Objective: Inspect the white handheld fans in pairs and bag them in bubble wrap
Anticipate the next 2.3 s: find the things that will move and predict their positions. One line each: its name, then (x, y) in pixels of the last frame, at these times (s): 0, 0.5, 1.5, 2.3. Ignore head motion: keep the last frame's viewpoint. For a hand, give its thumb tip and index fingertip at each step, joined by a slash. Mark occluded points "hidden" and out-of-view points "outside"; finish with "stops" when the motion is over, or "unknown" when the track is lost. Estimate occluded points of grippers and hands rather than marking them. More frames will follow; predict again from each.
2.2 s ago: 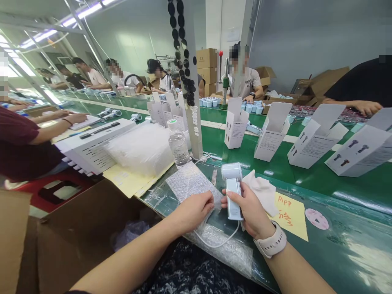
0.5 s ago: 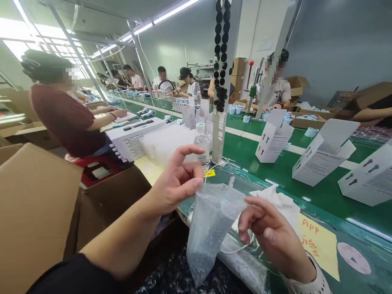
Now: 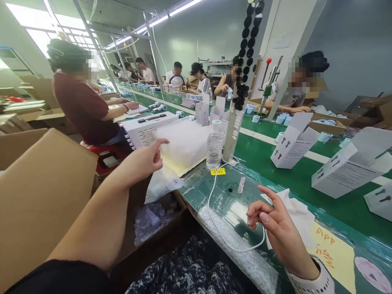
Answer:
left hand: (160, 162)/(168, 146) (170, 159)/(171, 157) (213, 171)/(214, 174) (231, 186)/(230, 190)
right hand: (260, 209)/(258, 188) (250, 210)/(250, 193) (238, 216)/(233, 209) (239, 209)/(236, 204)

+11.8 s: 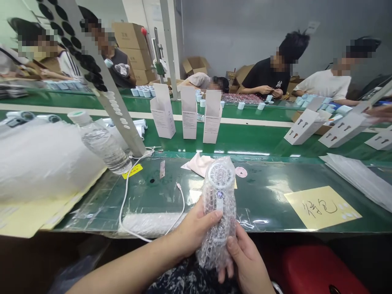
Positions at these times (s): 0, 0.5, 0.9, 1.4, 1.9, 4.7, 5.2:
bubble-wrapped handheld fan: (218, 209) (200, 198) (190, 185) (210, 94) (205, 103) hidden hidden
white charging cable: (123, 225) (123, 225) (123, 225) (123, 225) (123, 225) (123, 225) (151, 248)
left hand: (226, 213)/(224, 200) (204, 198)/(207, 189) unknown

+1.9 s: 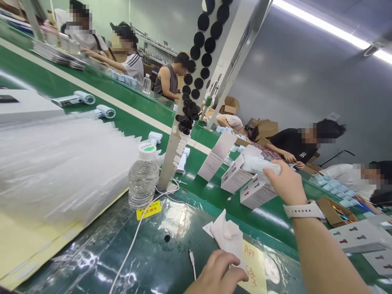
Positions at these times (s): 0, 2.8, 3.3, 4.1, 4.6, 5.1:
pale blue-white handheld fan: hidden (197, 202) (213, 222) (212, 211) (217, 220) (211, 218)
pale blue-white handheld fan: hidden (214, 195) (217, 199) (226, 210) (231, 213) (228, 215)
white charging cable: (119, 271) (119, 271) outside outside outside outside
left hand: outside/(245, 280) (203, 213)/(211, 214) (228, 226)/(219, 210) (202, 199)/(215, 214) (209, 216)/(218, 223) (201, 203)/(214, 220)
right hand: (266, 167)/(268, 165) (209, 213)/(205, 214) (214, 248)/(208, 250) (217, 266)/(208, 274) (218, 261)/(210, 281) (217, 261)/(213, 283)

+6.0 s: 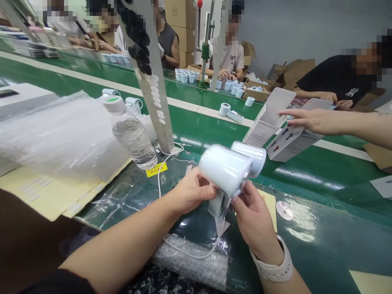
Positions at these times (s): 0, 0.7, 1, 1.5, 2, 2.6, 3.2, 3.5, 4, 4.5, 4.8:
pale blue-white handheld fan: (223, 179) (212, 164) (214, 165) (213, 163) (215, 164) (215, 166) (215, 165) (216, 165) (219, 168) (226, 172) (220, 174)
pale blue-white handheld fan: (248, 166) (242, 183) (243, 180) (243, 182) (243, 181) (247, 184) (245, 182) (249, 182) (251, 183) (256, 184) (255, 190)
left hand: (221, 184)/(226, 172) (221, 187)/(220, 167) (224, 187)/(219, 168) (223, 183)/(218, 166) (224, 183)/(221, 167) (223, 175)/(219, 166) (225, 173)/(218, 164) (225, 178)/(218, 166) (229, 181)/(218, 167) (223, 181)/(223, 164) (226, 185)/(226, 178)
right hand: (230, 192)/(229, 174) (237, 194)/(232, 183) (235, 192)/(233, 180) (237, 192)/(233, 184) (235, 190)/(231, 181) (242, 187)/(235, 184) (241, 186)/(235, 183) (245, 185)/(239, 182) (260, 177)/(241, 184) (266, 182)/(249, 178) (264, 183)/(250, 182)

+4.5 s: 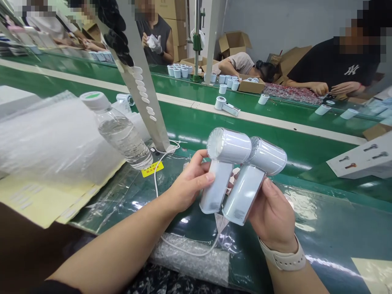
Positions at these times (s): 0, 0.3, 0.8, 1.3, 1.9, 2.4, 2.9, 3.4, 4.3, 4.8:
pale blue-white handheld fan: (221, 168) (215, 170) (214, 171) (223, 171) (228, 172) (224, 173) (226, 171) (226, 176) (124, 224) (93, 226)
pale blue-white handheld fan: (252, 178) (252, 185) (248, 180) (259, 183) (260, 186) (252, 187) (255, 186) (256, 186) (334, 241) outside
left hand: (218, 177)/(218, 159) (221, 182)/(222, 174) (211, 156)/(224, 173) (224, 177)/(228, 163) (223, 182)/(224, 165) (225, 173)/(220, 169) (223, 178)/(227, 162) (224, 189)/(226, 170) (149, 261)/(180, 197) unknown
right hand: (263, 176)/(245, 172) (261, 176)/(247, 177) (253, 183)/(247, 171) (272, 180)/(258, 175) (265, 179)/(253, 164) (258, 176)/(252, 161) (254, 182)/(255, 167) (238, 193)/(254, 164) unknown

